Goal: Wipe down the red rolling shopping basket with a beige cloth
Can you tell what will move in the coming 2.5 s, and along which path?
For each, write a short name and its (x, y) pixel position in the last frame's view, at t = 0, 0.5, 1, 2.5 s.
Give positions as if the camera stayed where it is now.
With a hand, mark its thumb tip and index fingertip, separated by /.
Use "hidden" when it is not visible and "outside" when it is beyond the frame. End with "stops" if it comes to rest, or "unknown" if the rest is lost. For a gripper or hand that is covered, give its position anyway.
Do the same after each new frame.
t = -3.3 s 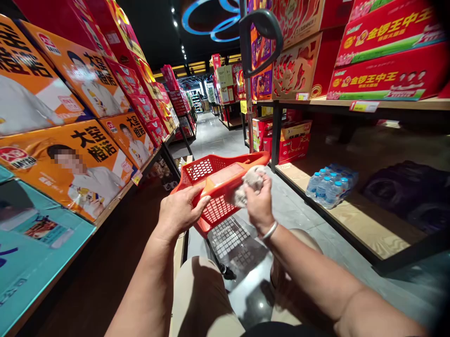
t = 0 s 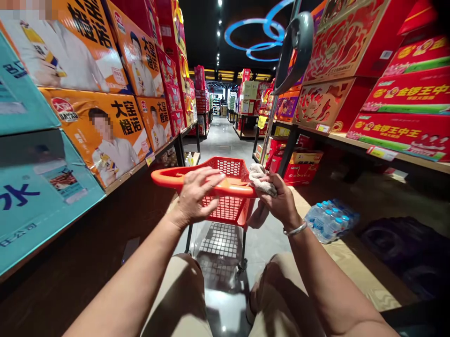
red rolling shopping basket: (222, 192) (216, 189) stops
beige cloth: (261, 185) (267, 154) (280, 100) (305, 3)
left hand: (218, 197)/(227, 176) (245, 215)/(248, 188) (244, 217)/(247, 189) (260, 199)/(257, 186)
right hand: (255, 189)/(258, 182) (259, 161)/(272, 151) (262, 110)/(280, 79) (295, 20)/(306, 6)

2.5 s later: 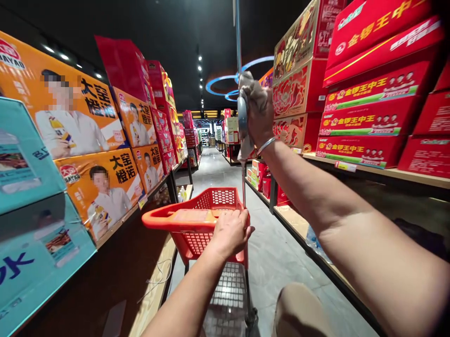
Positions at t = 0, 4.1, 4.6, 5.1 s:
beige cloth: (250, 92) (232, 249) (216, 208) (224, 217)
left hand: (252, 227)/(248, 215) (221, 219)/(215, 221) (210, 220)/(204, 218) (201, 227)/(197, 227)
right hand: (247, 99)/(252, 94) (222, 258)/(229, 240) (216, 221)/(215, 206) (224, 225)/(220, 218)

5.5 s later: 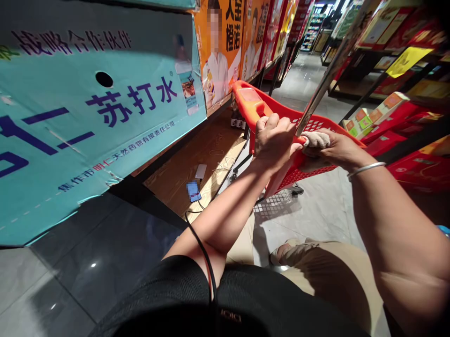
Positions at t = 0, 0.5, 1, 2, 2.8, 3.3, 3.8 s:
red rolling shopping basket: (295, 140) (297, 151) (308, 152) (307, 148) stops
beige cloth: (315, 142) (311, 150) (307, 157) (306, 156) (330, 164) (298, 150) (307, 153)
left hand: (300, 144)/(289, 132) (284, 135)/(279, 124) (289, 143)/(298, 133) (281, 148)/(289, 141) unknown

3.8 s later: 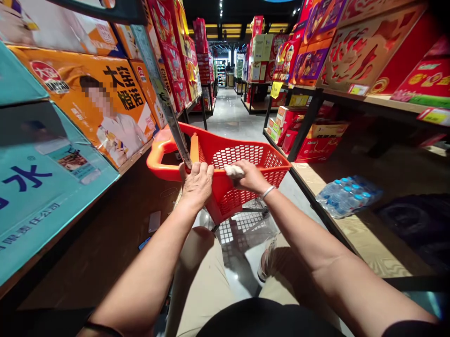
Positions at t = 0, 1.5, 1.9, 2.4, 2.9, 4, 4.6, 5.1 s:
beige cloth: (234, 172) (210, 185) (218, 205) (220, 207) (249, 174) (247, 184) (252, 184) (247, 173)
left hand: (206, 176)/(212, 169) (202, 171)/(189, 167) (204, 170)/(190, 168) (203, 171)/(190, 168) (203, 171)/(187, 169) (201, 173)/(185, 156) (227, 183)/(221, 170) (220, 185)/(214, 175)
right hand: (239, 179)/(232, 168) (211, 194)/(205, 187) (217, 217)/(214, 218) (220, 218)/(218, 220) (245, 189)/(242, 180) (246, 194)/(241, 186) (245, 190)/(246, 178) (249, 180)/(243, 173)

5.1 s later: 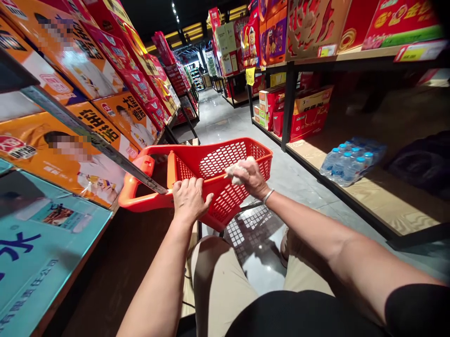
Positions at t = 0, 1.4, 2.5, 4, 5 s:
beige cloth: (236, 172) (247, 165) (259, 157) hidden (263, 175)
left hand: (211, 193)/(203, 184) (210, 190)/(205, 182) (208, 185)/(209, 176) (209, 180)/(210, 174) (216, 183)/(214, 173)
right hand: (241, 178)/(233, 173) (253, 167)/(243, 167) (263, 161)/(254, 156) unknown

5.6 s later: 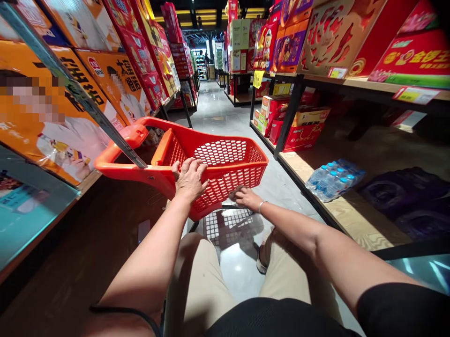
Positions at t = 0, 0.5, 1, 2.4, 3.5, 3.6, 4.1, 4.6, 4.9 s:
red rolling shopping basket: (205, 170) (204, 169) (203, 169) (205, 165) (212, 166) (214, 164) (221, 160) (217, 161) (210, 161)
beige cloth: (236, 194) (244, 162) (254, 161) (256, 166) (259, 181) (260, 182) (271, 169) (252, 177) (259, 166)
left hand: (208, 179)/(207, 167) (208, 179)/(208, 167) (211, 176)/(207, 164) (216, 176)/(212, 161) (242, 189)/(243, 171) (243, 187)/(242, 171) (235, 180)/(231, 171) (235, 179)/(229, 171) (231, 181)/(226, 174)
right hand: (237, 203)/(234, 205) (244, 170)/(237, 162) (254, 164)/(248, 160) (263, 167)/(257, 165) (269, 185)/(258, 177) (269, 186)/(258, 177) (274, 174)/(268, 167) (249, 182)/(249, 181) (259, 171)/(256, 169)

